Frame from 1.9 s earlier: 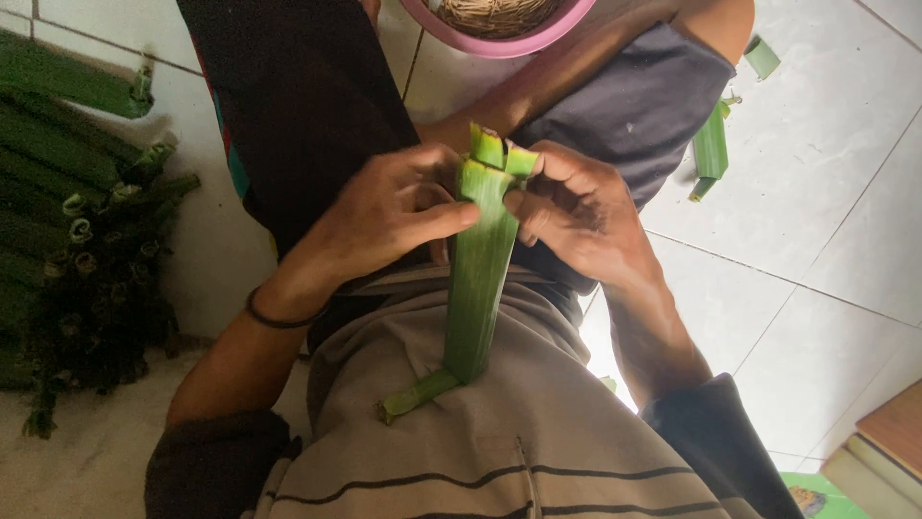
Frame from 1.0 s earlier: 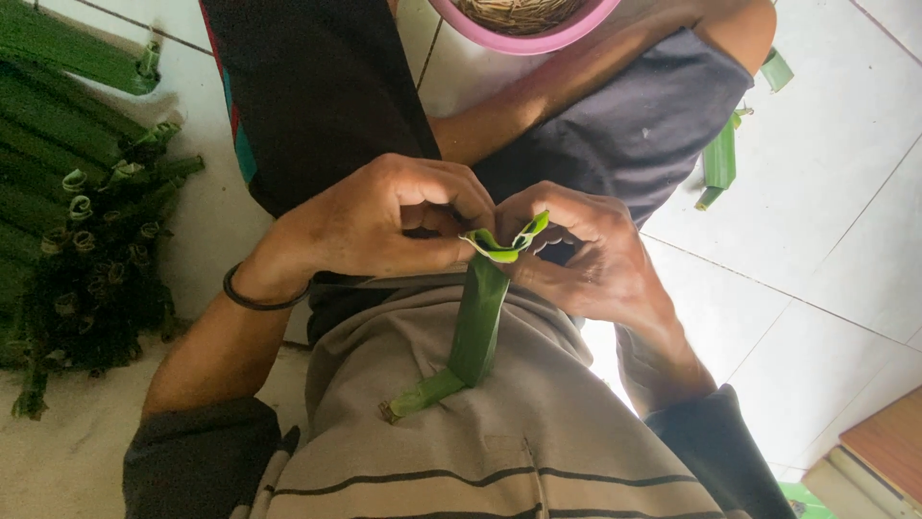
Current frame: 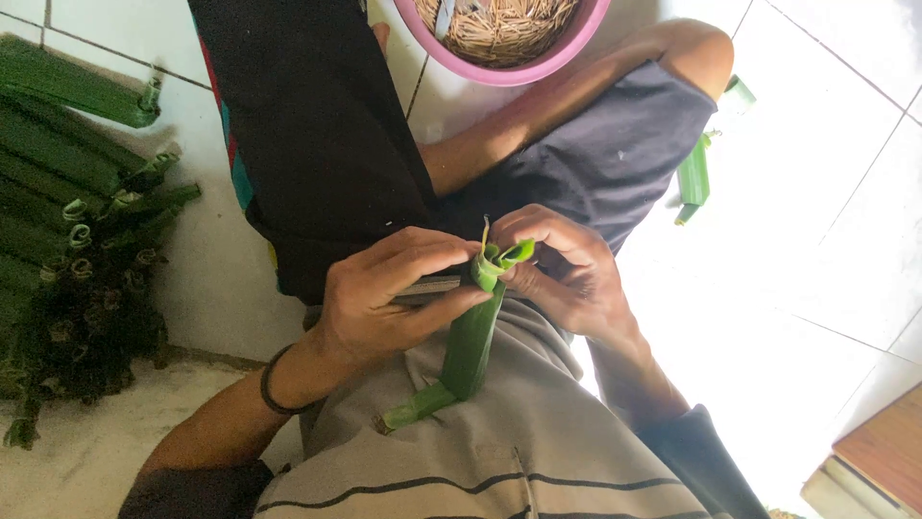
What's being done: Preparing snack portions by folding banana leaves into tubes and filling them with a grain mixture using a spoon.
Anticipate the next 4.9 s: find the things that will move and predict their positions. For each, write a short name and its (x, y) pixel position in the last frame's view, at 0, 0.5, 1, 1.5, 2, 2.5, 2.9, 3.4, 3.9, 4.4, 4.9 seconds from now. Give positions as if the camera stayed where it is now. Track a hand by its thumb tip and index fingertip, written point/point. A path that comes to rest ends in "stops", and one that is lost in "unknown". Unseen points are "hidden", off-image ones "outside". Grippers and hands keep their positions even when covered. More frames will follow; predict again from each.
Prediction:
rolled banana leaf tube: (473, 332) (469, 343) (472, 345) (460, 346) (425, 338) (432, 333) (451, 334) (449, 333) (449, 331) (462, 331) (459, 343)
small wooden pin: hidden hidden hidden hidden hidden hidden hidden hidden (514, 113) (475, 264) (475, 280)
left hand: (477, 293)/(474, 253) (477, 289)/(482, 272) (474, 286)/(479, 271) (467, 295)/(480, 259) (443, 280)/(436, 264) (450, 270)/(442, 254) (461, 278)/(461, 266) (451, 274)/(463, 252) (445, 279)/(456, 252) (451, 272)/(460, 250) (451, 275)/(459, 276)
right hand: (499, 268)/(500, 251) (499, 266)/(500, 258) (491, 285)/(494, 258) (497, 187)/(495, 167) (509, 32)/(524, 17) (535, 7)/outside (546, 8)/outside (567, 28)/(546, 19) (515, 132)/(501, 112) (483, 271)/(478, 265) (474, 272)/(473, 274)

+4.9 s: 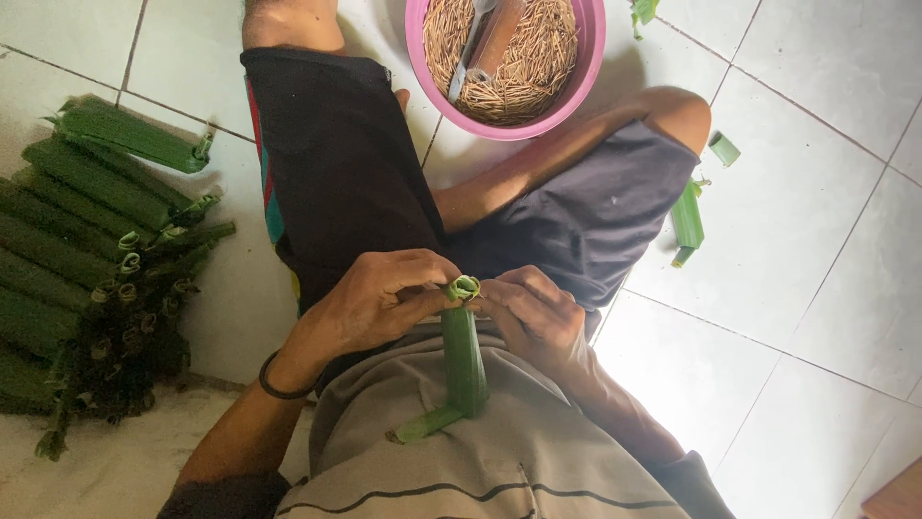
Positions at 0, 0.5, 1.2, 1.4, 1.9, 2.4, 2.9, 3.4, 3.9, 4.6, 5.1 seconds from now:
rolled banana leaf tube: (462, 355) (460, 355) (457, 355) (458, 318) (497, 230) (513, 240) (519, 257) (489, 239) outside hidden hidden
rolled banana leaf tube: (130, 134) (130, 134) (130, 134) (130, 134) (130, 134) (130, 134) (130, 134) (130, 134) (130, 134) (136, 154) (103, 93)
left hand: (457, 292)/(463, 293) (445, 291)/(458, 296) (446, 295)/(460, 290) (456, 265)/(453, 247) (426, 252)/(413, 206) (434, 276)/(421, 237) (435, 283)/(427, 261) (369, 185)/(365, 152) (390, 164)/(349, 99) (156, 140)/(66, 141) (150, 120)/outside
right hand: (477, 292)/(476, 293) (476, 285)/(474, 285) (474, 283)/(465, 289) (482, 305)/(471, 250) (540, 259)/(575, 199) (545, 266)/(606, 205) (542, 279)/(628, 208) (506, 250)/(527, 208) outside (549, 115)/(547, 97) (504, 199)/(497, 174)

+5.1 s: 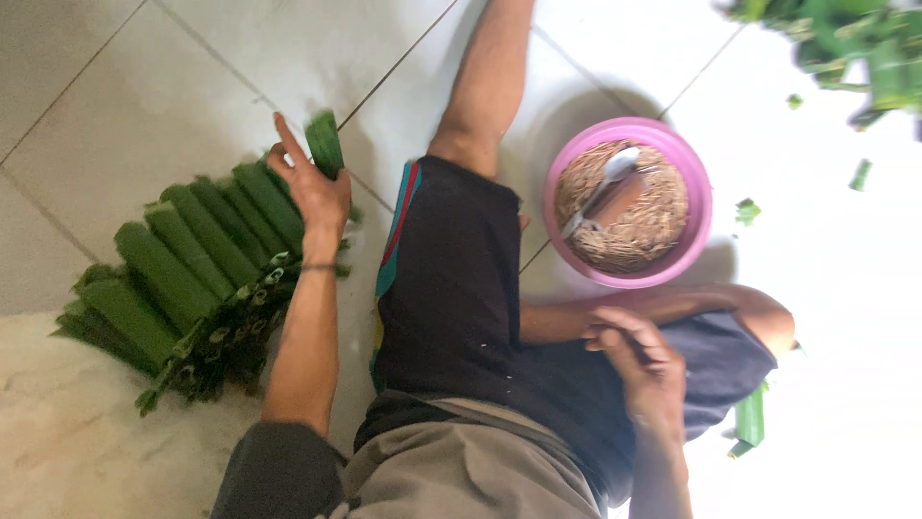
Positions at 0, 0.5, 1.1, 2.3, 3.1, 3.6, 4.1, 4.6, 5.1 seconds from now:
rolled banana leaf tube: (327, 156) (533, 396) (553, 392) (578, 398) (573, 399) (559, 380) (568, 461) (574, 456) (573, 463)
left hand: (340, 178)/(276, 119) (561, 393)/(589, 386) (600, 375)/(601, 290) (561, 391)/(564, 380) (577, 361)/(584, 290) (569, 335)/(574, 303) (607, 429)/(606, 434) (574, 400)/(576, 385) (578, 415)/(591, 399)
right hand: (601, 337)/(601, 314) (502, 418)/(519, 392) (500, 424)/(516, 396) (593, 415)/(611, 377) (528, 438)/(540, 367) (515, 435)/(538, 370) (606, 396)/(590, 381) (588, 405)/(595, 391) (582, 432)/(601, 406)

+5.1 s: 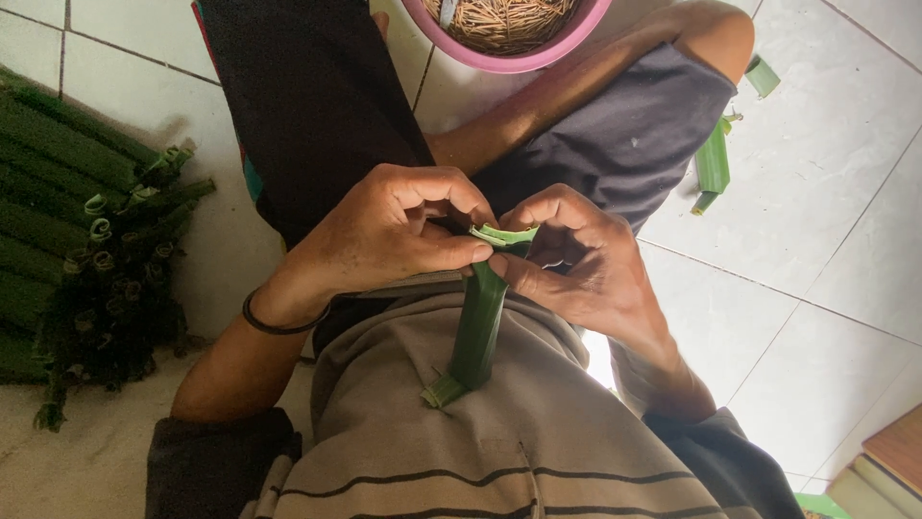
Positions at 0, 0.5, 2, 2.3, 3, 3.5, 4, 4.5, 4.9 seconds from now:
rolled banana leaf tube: (481, 313) (477, 325) (475, 336) (477, 345) (464, 338) (424, 330) (430, 329) stops
left hand: (486, 250)/(498, 225) (471, 275)/(496, 248) (470, 276)/(492, 269) (474, 275)/(494, 270) (468, 276)/(483, 262) (445, 266)/(434, 251) (450, 262)/(441, 251) stops
right hand: (500, 266)/(515, 228) (493, 271)/(495, 254) (510, 265)/(504, 265) (500, 283)/(496, 264) (509, 168)/(508, 144) (550, 0)/outside outside outside outside

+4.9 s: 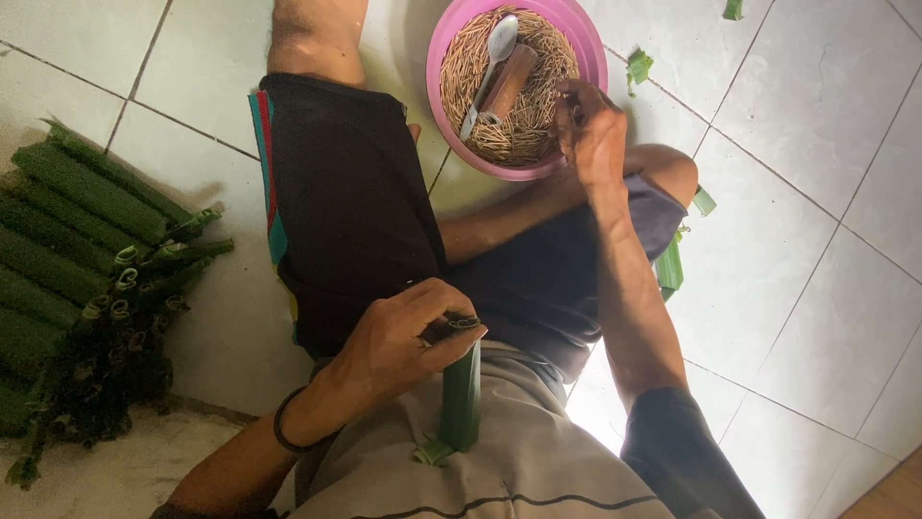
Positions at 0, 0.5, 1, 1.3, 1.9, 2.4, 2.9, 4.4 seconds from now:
rolled banana leaf tube: (460, 388) (485, 395) (517, 410) (488, 401) (537, 446) (561, 464) (500, 345) (524, 285)
left hand: (476, 331)/(473, 319) (466, 333)/(480, 313) (475, 342)/(490, 323) (479, 341)/(499, 334) (487, 349)/(505, 345) (496, 349)/(510, 359) (449, 287)/(454, 248) (502, 346)/(512, 261)
right hand: (552, 108)/(551, 90) (499, 329)/(508, 319) (498, 349)/(500, 344) (505, 350)/(505, 350) (518, 357)/(518, 349) (538, 335)/(524, 340) (569, 410)/(508, 303) (574, 300)/(582, 250)

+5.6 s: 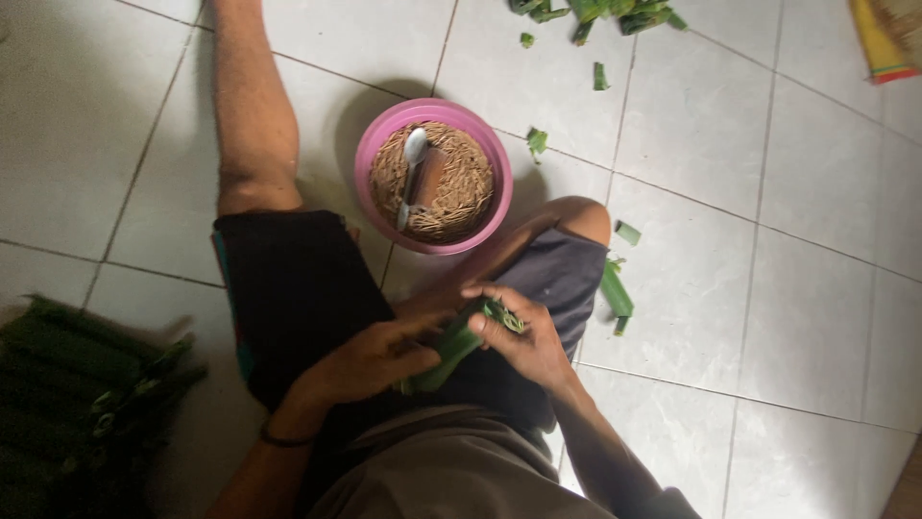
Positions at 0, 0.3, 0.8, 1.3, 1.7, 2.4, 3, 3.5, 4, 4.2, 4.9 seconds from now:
rolled banana leaf tube: (454, 346) (536, 150) outside hidden hidden hidden hidden hidden hidden hidden hidden
rolled banana leaf tube: outside outside outside outside outside outside (220, 288) (403, 321) (438, 389) (447, 400) (446, 413)
left hand: (437, 351)/(454, 308) (321, 213)/(288, 174) (311, 211)/(286, 169) (307, 230)/(287, 197) (319, 285)/(307, 260) (6, 438)/outside (260, 328)/(174, 290) (427, 284)/(410, 230) (462, 337)/(473, 337) (454, 346)/(455, 352) (438, 360)/(445, 341)
right hand: (471, 314)/(468, 279) (562, 168)/(564, 161) (555, 34)/(561, 22) (463, 281)/(449, 267) (434, 321)/(433, 325) (427, 320)/(423, 318) (361, 386)/(365, 291) (395, 410)/(393, 354) (471, 317)/(454, 312) (460, 337)/(460, 334) (449, 379)/(456, 343)

